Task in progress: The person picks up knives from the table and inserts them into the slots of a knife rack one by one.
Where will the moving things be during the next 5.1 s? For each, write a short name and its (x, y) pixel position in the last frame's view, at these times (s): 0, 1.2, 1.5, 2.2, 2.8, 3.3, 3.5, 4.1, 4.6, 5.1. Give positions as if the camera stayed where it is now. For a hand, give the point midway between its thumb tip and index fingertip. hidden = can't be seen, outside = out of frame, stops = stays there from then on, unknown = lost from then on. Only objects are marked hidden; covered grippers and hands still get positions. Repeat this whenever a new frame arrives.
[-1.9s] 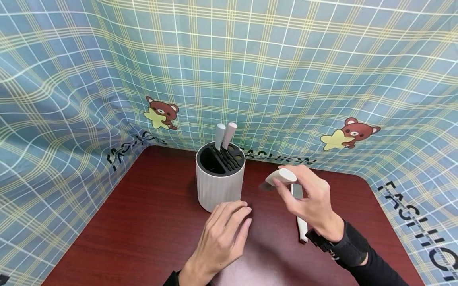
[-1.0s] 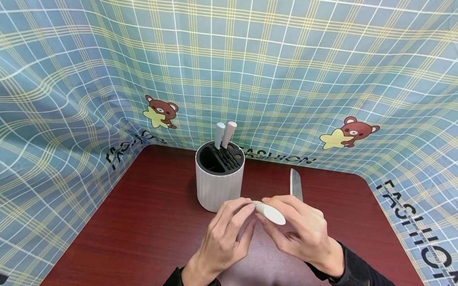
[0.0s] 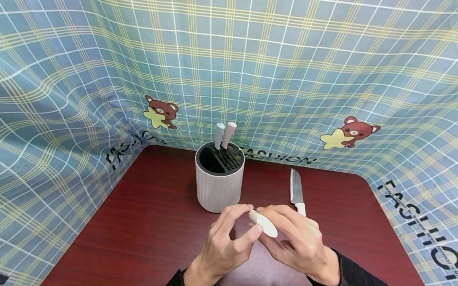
knife with cream handle: (262, 222) (261, 226) (261, 226) (259, 225) (257, 219) (262, 217) (260, 211) (258, 186) (252, 151) (247, 134)
left hand: (256, 228) (254, 230) (254, 231) (253, 229) (250, 219) (255, 210) (255, 202) (253, 183) (250, 154) (246, 137)
right hand: (258, 224) (256, 228) (257, 228) (263, 232) (269, 244) (266, 249) (265, 248) (264, 245) unknown

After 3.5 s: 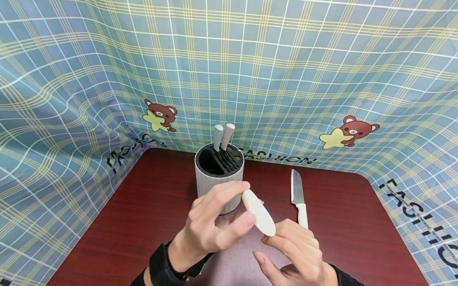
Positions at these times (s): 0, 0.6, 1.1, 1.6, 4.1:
knife with cream handle: (257, 211) (253, 187) (247, 151) (243, 134) (235, 138)
left hand: (251, 203) (249, 184) (246, 155) (243, 138) (239, 137)

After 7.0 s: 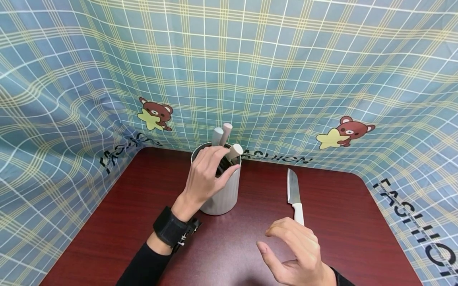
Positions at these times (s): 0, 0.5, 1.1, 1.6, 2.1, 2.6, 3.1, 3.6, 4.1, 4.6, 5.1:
left hand: (234, 160) (242, 185) (251, 214) (250, 224) (250, 228) (249, 230) (249, 230) (248, 230) stops
right hand: (265, 241) (266, 241) (268, 241) (283, 221) (296, 193) (299, 188) (297, 195) (297, 207) (298, 218) stops

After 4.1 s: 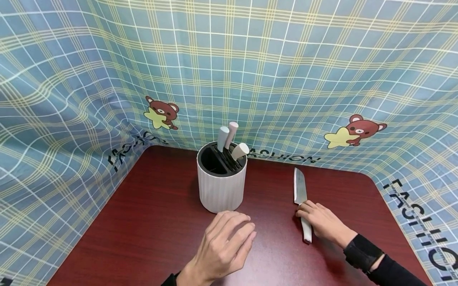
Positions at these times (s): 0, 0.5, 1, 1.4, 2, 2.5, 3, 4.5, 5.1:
knife with white handle: (302, 203) (302, 204) (301, 203) (298, 202) (300, 198) (302, 194) (304, 189) (314, 175) (306, 180)
right hand: (305, 218) (303, 222) (303, 221) (303, 220) (306, 213) (310, 206) (314, 201) (323, 175) (317, 177)

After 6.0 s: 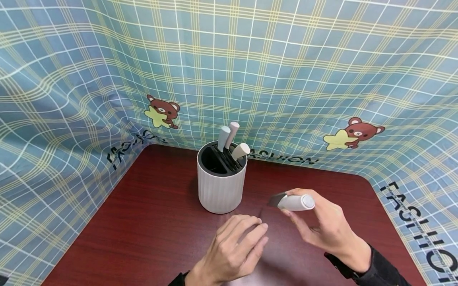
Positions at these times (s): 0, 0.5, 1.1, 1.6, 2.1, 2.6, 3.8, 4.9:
knife with white handle: (286, 203) (272, 217) (267, 227) (261, 222) (259, 215) (260, 206) (245, 164) (241, 141)
left hand: (266, 234) (267, 238) (263, 237) (262, 220) (263, 213) (266, 204) (255, 162) (249, 135)
right hand: (290, 206) (274, 222) (271, 229) (262, 225) (262, 225) (271, 239) (279, 237) (278, 235)

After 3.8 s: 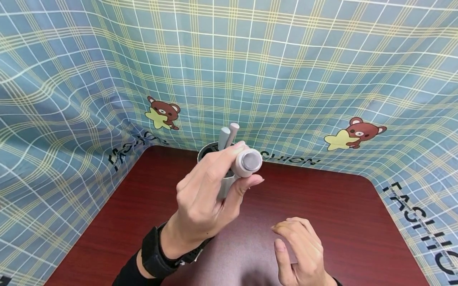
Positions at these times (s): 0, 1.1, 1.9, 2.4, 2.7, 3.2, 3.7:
knife with white handle: (242, 165) (238, 142) (234, 136) (230, 139) (230, 143) (229, 148) (230, 153)
left hand: (252, 163) (246, 136) (242, 124) (237, 126) (236, 132) (234, 138) (234, 145)

